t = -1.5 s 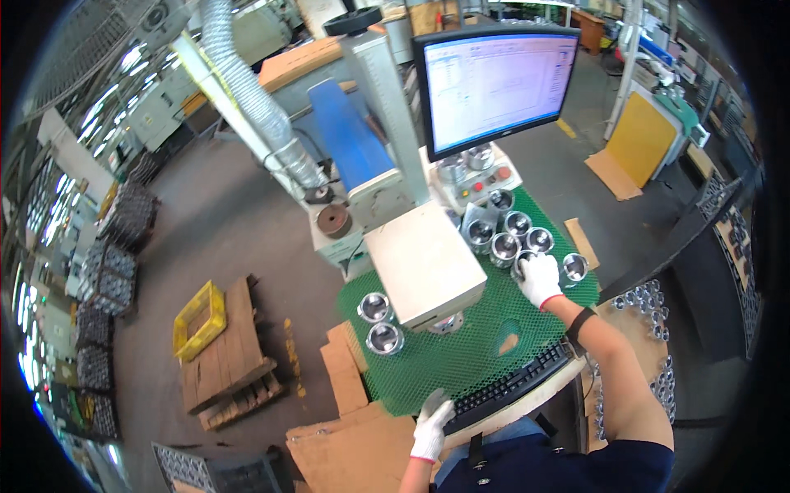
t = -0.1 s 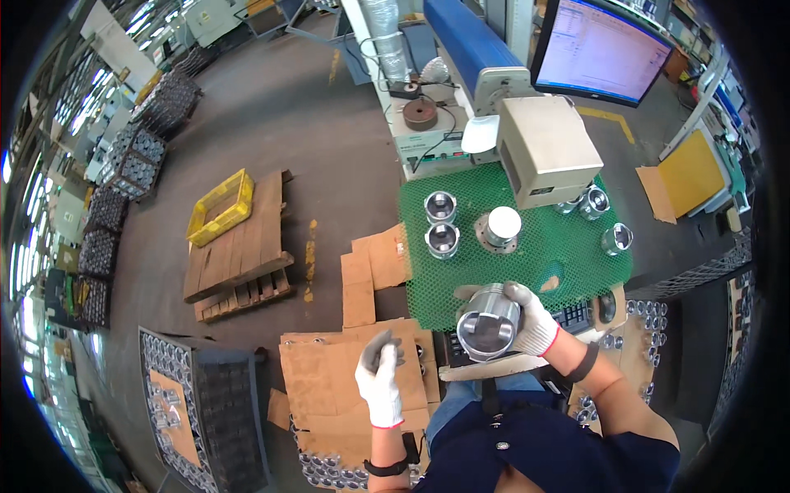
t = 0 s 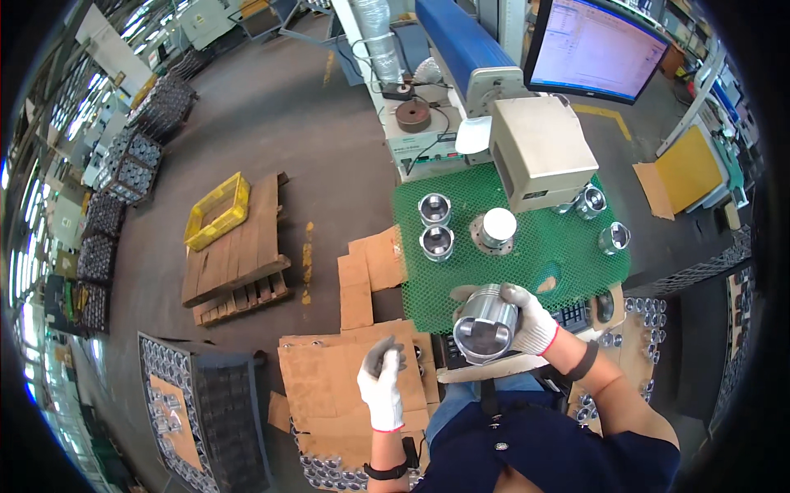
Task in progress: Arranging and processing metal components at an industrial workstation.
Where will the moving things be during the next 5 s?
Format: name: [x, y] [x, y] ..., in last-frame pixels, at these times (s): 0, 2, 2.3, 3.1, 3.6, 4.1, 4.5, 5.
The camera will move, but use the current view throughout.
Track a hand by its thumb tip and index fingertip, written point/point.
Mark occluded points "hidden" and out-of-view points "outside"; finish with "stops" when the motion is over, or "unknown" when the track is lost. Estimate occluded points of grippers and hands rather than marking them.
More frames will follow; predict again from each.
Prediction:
shiny metal piston: [497, 227] [423, 375] [418, 394] [414, 359] [459, 368] [448, 271] stops
shiny metal piston: [485, 324] [493, 230] [492, 231] [501, 229] stops
left hand: [390, 351]/[390, 339] [438, 380]/[408, 367] [427, 398]/[398, 386] [437, 366]/[387, 332] [456, 364]/[448, 349] [428, 371]/[417, 356] [447, 351]/[437, 340] [478, 333]/[467, 317]
right hand: [508, 284]/[459, 294] [496, 245]/[489, 215] [489, 246]/[481, 219] [516, 330]/[516, 313] [478, 368]/[465, 364] [447, 286]/[447, 283] [500, 317]/[492, 304] [616, 255]/[614, 246]

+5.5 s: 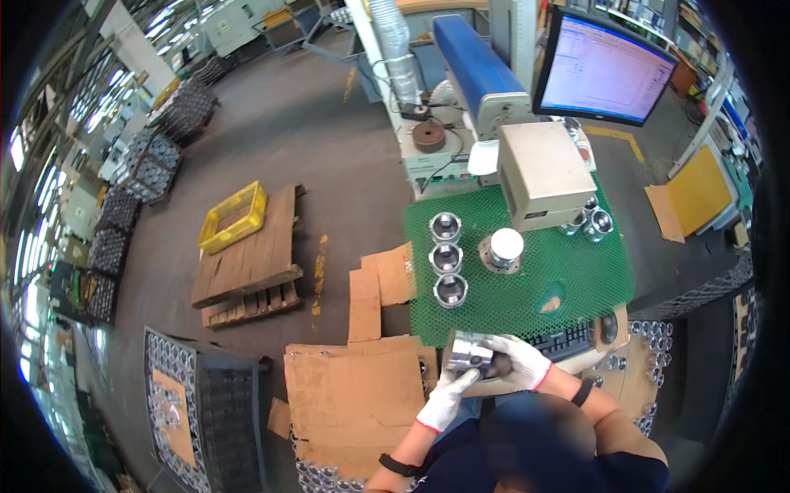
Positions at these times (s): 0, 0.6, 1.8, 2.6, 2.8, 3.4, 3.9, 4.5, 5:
shiny metal piston: [505, 246] [505, 246] [439, 383] [417, 370] [413, 368] [452, 368] [476, 374] [480, 299] [484, 299]
shiny metal piston: [472, 354] [520, 337] [502, 249] stops
left hand: [473, 372]/[461, 351] [514, 347]/[489, 316] [454, 394]/[423, 374] [386, 368]/[429, 351] [376, 364]/[434, 348] [474, 380]/[428, 341] [465, 383]/[448, 363] [462, 378]/[449, 364] [480, 364]/[465, 353]
right hand: [491, 340]/[474, 341] [524, 337]/[508, 315] [497, 273]/[496, 238] [521, 313]/[527, 288] [527, 330]/[530, 310] [484, 393]/[472, 368] [484, 382]/[487, 374] [483, 324]/[479, 310] [567, 228]/[570, 229]

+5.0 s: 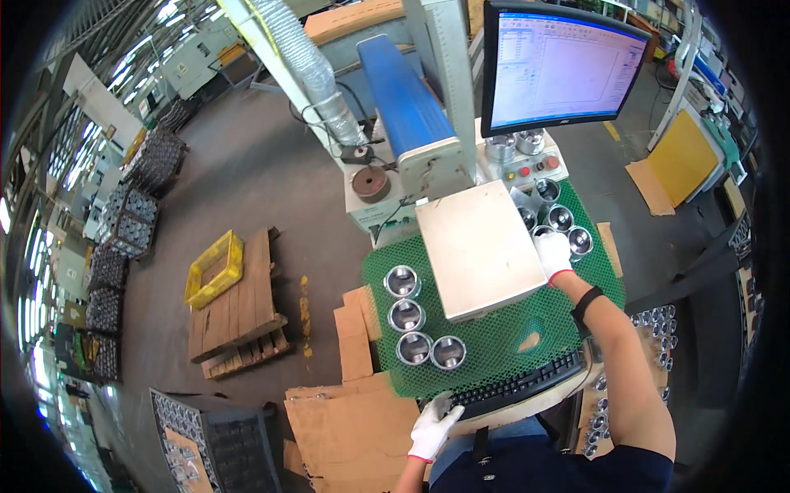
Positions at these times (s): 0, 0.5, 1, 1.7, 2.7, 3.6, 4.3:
shiny metal piston: [461, 304] [461, 304] [461, 304] [461, 304] [443, 312] [412, 440] [384, 440]
shiny metal piston: [543, 238] [505, 387] [429, 424] [470, 414] [530, 331] [469, 293] [465, 291]
left hand: [458, 409]/[444, 397] [439, 416]/[444, 409] [431, 441]/[425, 423] [445, 389]/[471, 384] [461, 316]/[433, 292] [424, 446]/[399, 431] [415, 438]/[361, 416]
right hand: [538, 251]/[541, 251] [507, 395]/[511, 385] [446, 408]/[423, 405] [474, 431]/[451, 392] [529, 315]/[528, 297] [472, 315]/[463, 282] [463, 314]/[468, 285]

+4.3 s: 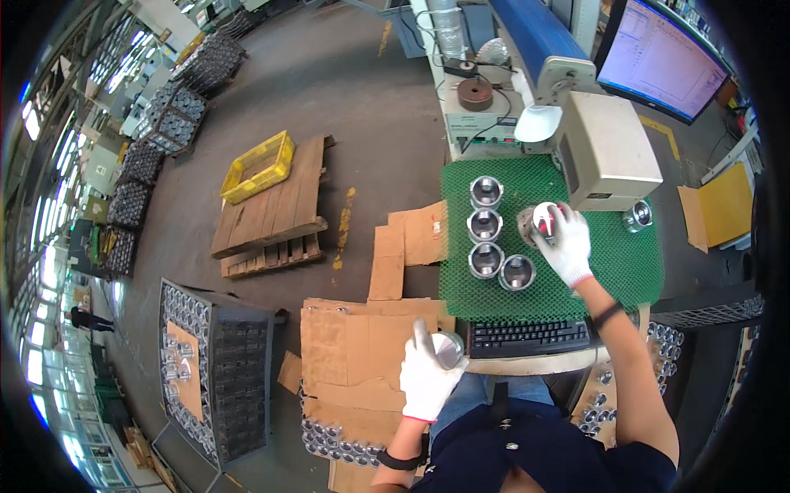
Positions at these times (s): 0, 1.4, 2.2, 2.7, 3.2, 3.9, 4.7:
shiny metal piston: [486, 192] [486, 192] [486, 192] [473, 205] [443, 383] outside [444, 487]
shiny metal piston: [484, 226] [484, 226] [484, 226] [478, 244] [471, 395] outside [458, 475]
shiny metal piston: [485, 260] [485, 260] [518, 323] [593, 348] [530, 349] [443, 466] [385, 436]
shiny metal piston: [516, 272] [516, 272] [551, 311] [617, 352] [560, 326] [443, 445] [384, 420]
shiny metal piston: [446, 349] [488, 301] [541, 346] [598, 379] [555, 366] [469, 467] [400, 437]
left hand: [463, 360]/[415, 323] [471, 300]/[490, 308] [475, 254]/[479, 228] [484, 226]/[483, 219] [464, 389]/[457, 378] outside [454, 476]/[448, 474]
right hand: [536, 243]/[547, 216] [498, 306]/[513, 289] [536, 339]/[532, 331] [596, 375]/[598, 362] [548, 365]/[541, 350] [466, 457]/[452, 454] [396, 430]/[391, 428]

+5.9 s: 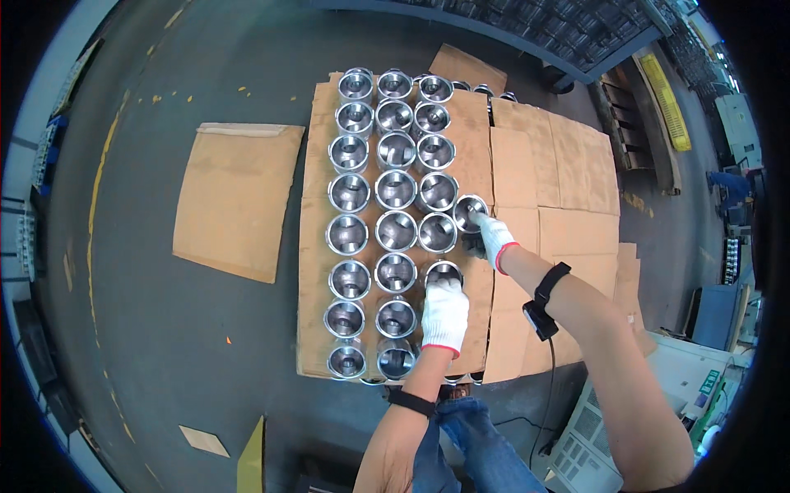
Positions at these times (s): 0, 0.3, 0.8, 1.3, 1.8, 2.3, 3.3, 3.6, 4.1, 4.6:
shiny metal piston: [469, 213] [479, 185] [469, 104] [465, 100] hidden hidden hidden hidden hidden hidden
left hand: [451, 295]/[448, 286] [429, 351]/[437, 325] [328, 458]/[320, 443] [361, 457]/[356, 438] [498, 474]/[512, 445] [513, 490]/[533, 468] outside outside outside outside
right hand: [470, 212]/[466, 225] [481, 187]/[476, 195] [461, 128]/[461, 118] [504, 379]/[503, 370] outside outside outside outside outside outside

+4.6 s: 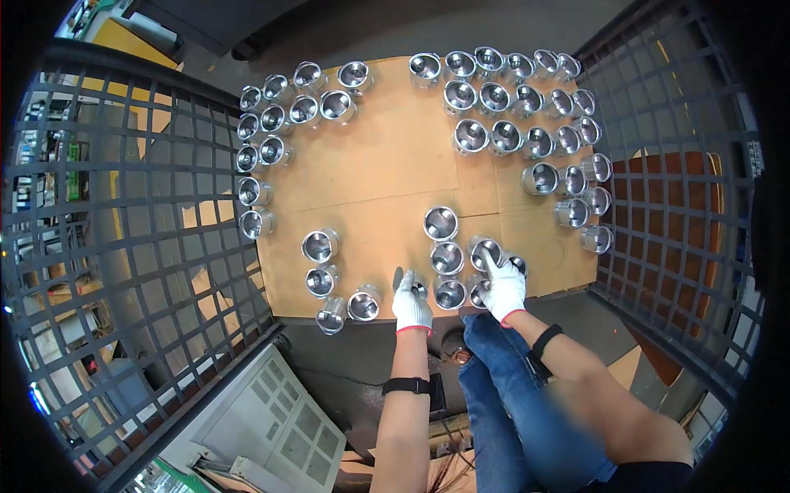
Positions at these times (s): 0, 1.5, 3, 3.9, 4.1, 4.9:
bunch of three metal pistons: [492, 271] [532, 325] outside outside outside outside
bunch of three metal pistons: [437, 281] [432, 277] outside outside outside outside
left hand: [407, 272]/[400, 264] [439, 287]/[435, 269] outside outside outside outside
right hand: [489, 287]/[486, 252] [532, 339]/[538, 318] [418, 481]/[386, 475] outside/[216, 490] outside outside

